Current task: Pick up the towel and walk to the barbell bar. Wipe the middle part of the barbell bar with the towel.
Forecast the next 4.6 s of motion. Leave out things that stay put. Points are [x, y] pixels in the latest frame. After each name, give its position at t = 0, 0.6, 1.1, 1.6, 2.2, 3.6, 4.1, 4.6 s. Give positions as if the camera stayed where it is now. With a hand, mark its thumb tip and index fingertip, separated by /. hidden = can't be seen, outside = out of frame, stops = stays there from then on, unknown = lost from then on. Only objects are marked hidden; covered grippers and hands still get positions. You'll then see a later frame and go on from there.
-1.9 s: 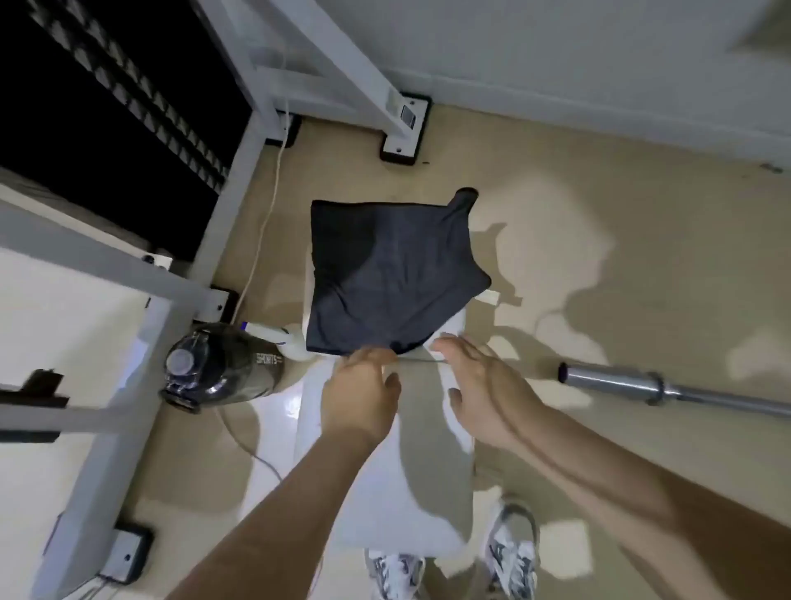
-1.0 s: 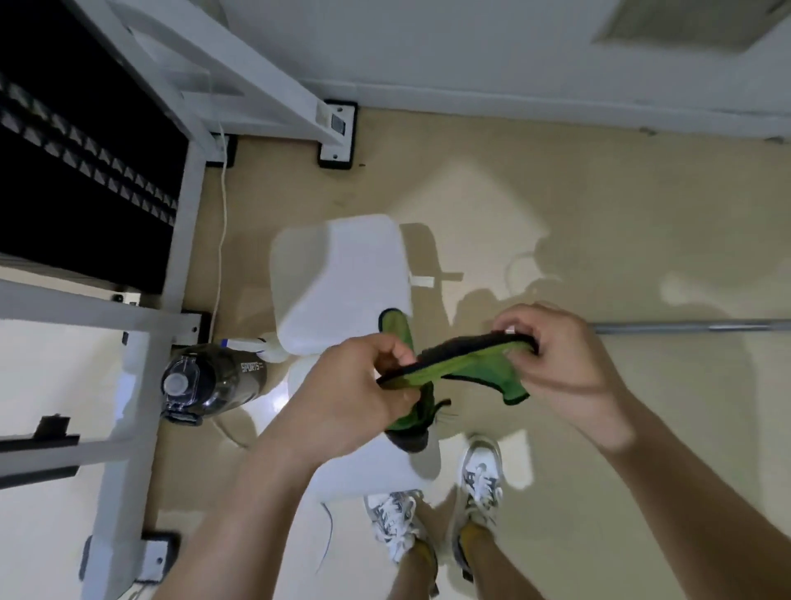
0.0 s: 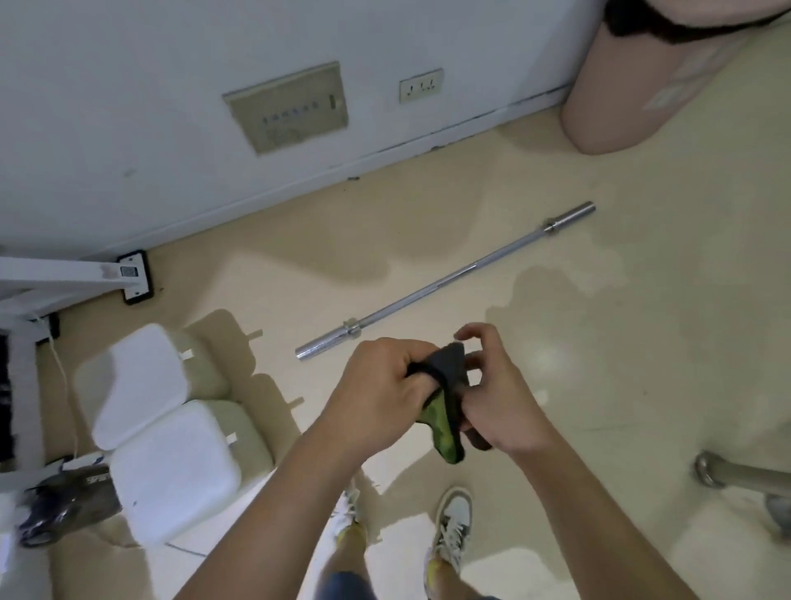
dark grey and green towel: [445, 398] [478, 256] [489, 283] [474, 298] [471, 296] [464, 307] stops
left hand: [428, 375]/[456, 382] [449, 288]/[470, 264] [454, 289]/[462, 291] [450, 305]/[462, 299] [455, 286]/[451, 281] [431, 287]/[430, 288] [432, 296]/[433, 294] [430, 298]/[432, 291]
right hand: [450, 380]/[446, 341] [516, 264]/[531, 253] [509, 280]/[508, 286] [479, 283]/[481, 286] [487, 276]/[483, 271] [460, 268]/[462, 262] stops

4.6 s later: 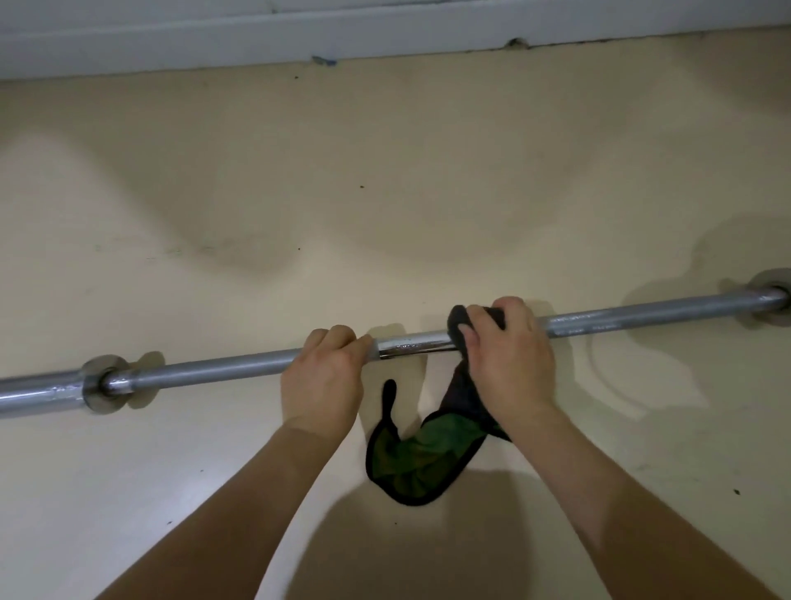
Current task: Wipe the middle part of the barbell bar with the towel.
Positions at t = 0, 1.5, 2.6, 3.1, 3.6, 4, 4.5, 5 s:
dark grey and green towel: [442, 427] [431, 421] [420, 405] [454, 347] [475, 337] [485, 330] [504, 323] [482, 340]
steel barbell bar: [433, 341] [426, 328] [430, 280] [424, 268] [435, 269] [438, 269] [432, 283] [434, 296]
left hand: [352, 369]/[363, 353] [337, 332]/[360, 322] [322, 292]/[342, 283] [331, 308]/[352, 261] [457, 303]/[467, 267] [465, 293]/[477, 250] [452, 322]/[467, 281] [451, 330]/[480, 285]
right hand: [468, 331]/[480, 315] [452, 310]/[463, 304] [405, 284]/[414, 270] [517, 269]/[523, 256] [504, 280]/[511, 245] [523, 259]/[517, 245] [559, 242]/[565, 253] [503, 278]/[513, 277]

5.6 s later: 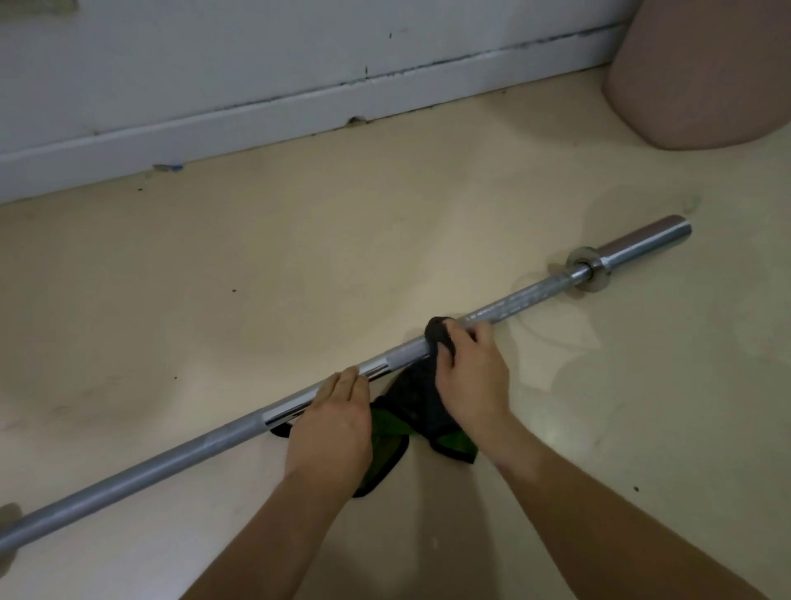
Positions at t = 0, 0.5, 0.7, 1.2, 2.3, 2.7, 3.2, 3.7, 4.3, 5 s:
dark grey and green towel: [408, 408] [407, 413] [424, 399] [398, 419] [434, 419] [433, 421] [423, 427] [464, 430] [475, 416] [475, 394]
steel barbell bar: [331, 388] [337, 389] [334, 393] [344, 394] [345, 417] [347, 425] [351, 434] [353, 445] [348, 436] [347, 417]
left hand: [346, 456]/[354, 401] [379, 391]/[378, 354] [375, 393]/[375, 357] [386, 360]/[384, 370] [391, 386]/[391, 382] [402, 401]/[396, 391] [411, 399]/[401, 412] [412, 418]/[421, 410] [413, 412]/[420, 387] [442, 371]/[458, 341]
right hand: [443, 348]/[446, 326] [410, 362]/[419, 338] [462, 344]/[468, 325] [411, 382]/[414, 358] [466, 354]/[473, 348] [466, 363]/[475, 359] [432, 395]/[437, 384] [503, 372]/[508, 364] [513, 361]/[513, 346] [503, 349]/[499, 327]

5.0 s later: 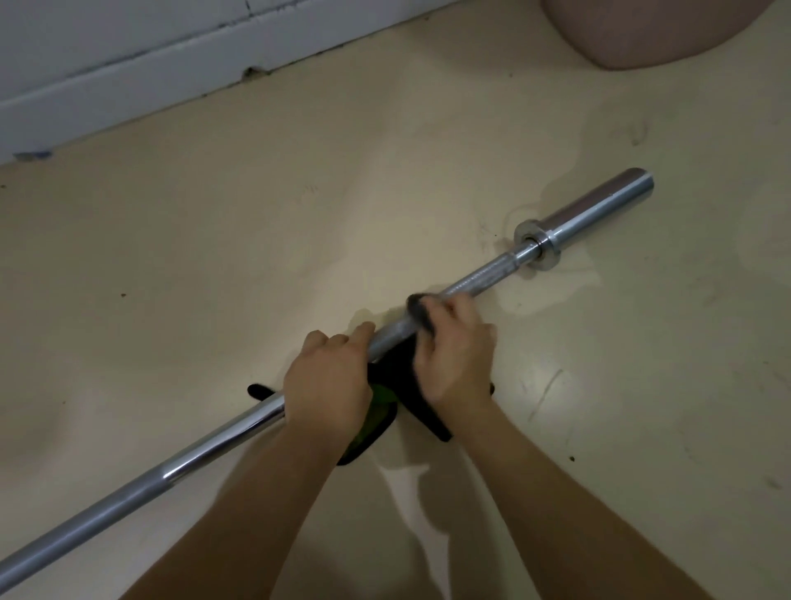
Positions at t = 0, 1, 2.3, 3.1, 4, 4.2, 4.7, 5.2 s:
dark grey and green towel: [393, 384] [437, 343] [452, 342] [392, 376] [391, 377] [393, 370] [383, 399] [417, 382]
steel barbell bar: [237, 433] [239, 415] [243, 430] [240, 439] [246, 450] [252, 448] [254, 468] [254, 461]
left hand: [350, 364]/[370, 327] [343, 372]/[360, 352] [349, 392]/[368, 351] [357, 366]/[368, 365] [300, 407]/[314, 410] [300, 410]/[311, 397] [294, 476]/[321, 441] [354, 438]/[343, 399]
right hand: [420, 330]/[417, 305] [473, 291]/[468, 265] [488, 264]/[485, 254] [402, 332]/[395, 315] [396, 349]/[400, 342] [334, 411]/[337, 398] [395, 377]/[399, 374] [457, 321]/[455, 320]

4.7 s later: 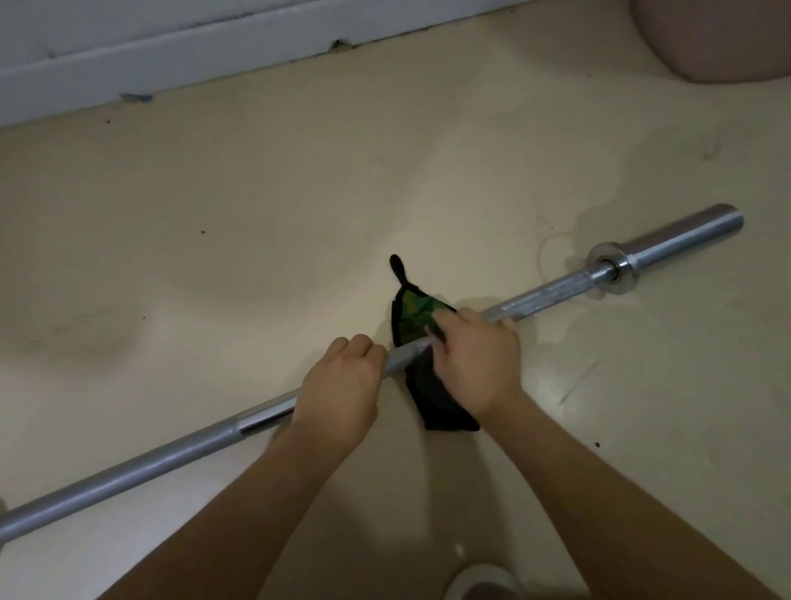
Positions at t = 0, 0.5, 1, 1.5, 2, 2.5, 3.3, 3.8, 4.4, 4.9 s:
dark grey and green towel: [429, 359] [461, 349] [455, 333] [479, 317] [455, 309] [466, 284] [427, 303] [403, 318] [407, 316] [407, 330]
steel barbell bar: [309, 397] [308, 392] [303, 365] [300, 341] [287, 316] [283, 283] [277, 273] [278, 289] [286, 313] [291, 336]
left hand: [342, 411]/[370, 385] [397, 389]/[392, 353] [387, 326]/[398, 315] [394, 304]/[416, 271] [382, 297]/[388, 267] [369, 273]/[369, 257] [355, 249]/[367, 226] [348, 264]/[359, 247] [324, 337]/[352, 293] [339, 358]/[362, 321]
right hand: [443, 341]/[447, 338] [508, 298]/[506, 298] [486, 298]/[481, 287] [559, 238]/[557, 224] [493, 245]/[489, 223] [530, 197]/[529, 179] [468, 204]/[469, 191] [408, 245]/[408, 230] [444, 241]/[439, 229] [456, 260]/[453, 251]

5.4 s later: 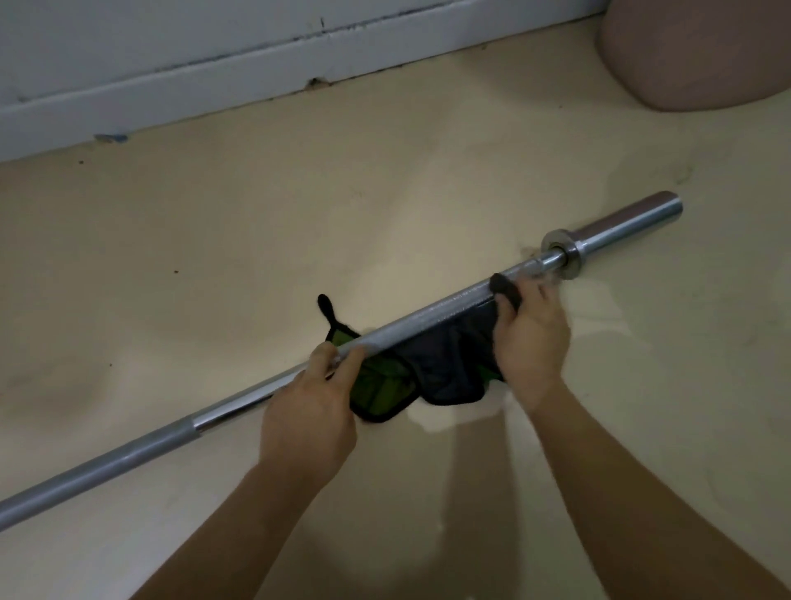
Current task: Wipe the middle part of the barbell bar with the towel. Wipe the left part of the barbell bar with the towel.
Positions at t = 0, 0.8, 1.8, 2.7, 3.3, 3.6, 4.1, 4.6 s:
dark grey and green towel: [426, 362] [428, 350] [442, 337] [233, 541] [245, 507] [205, 508] [198, 500] [175, 492]
steel barbell bar: [266, 391] [266, 381] [283, 408] [239, 442] [221, 419] [208, 406] [215, 392] [218, 387]
left hand: [334, 415]/[358, 357] [340, 416]/[351, 352] [338, 444]/[352, 377] outside/[34, 534] [53, 523]/[108, 468] [63, 492]/[106, 454] [63, 471]/[91, 442] [68, 460]/[86, 437]
right hand: [504, 299]/[512, 289] [461, 295]/[462, 291] [411, 340]/[420, 352] [166, 487]/[186, 490] [185, 445]/[200, 437] [157, 440]/[172, 425] [150, 422]/[162, 407] [104, 419]/[123, 425]

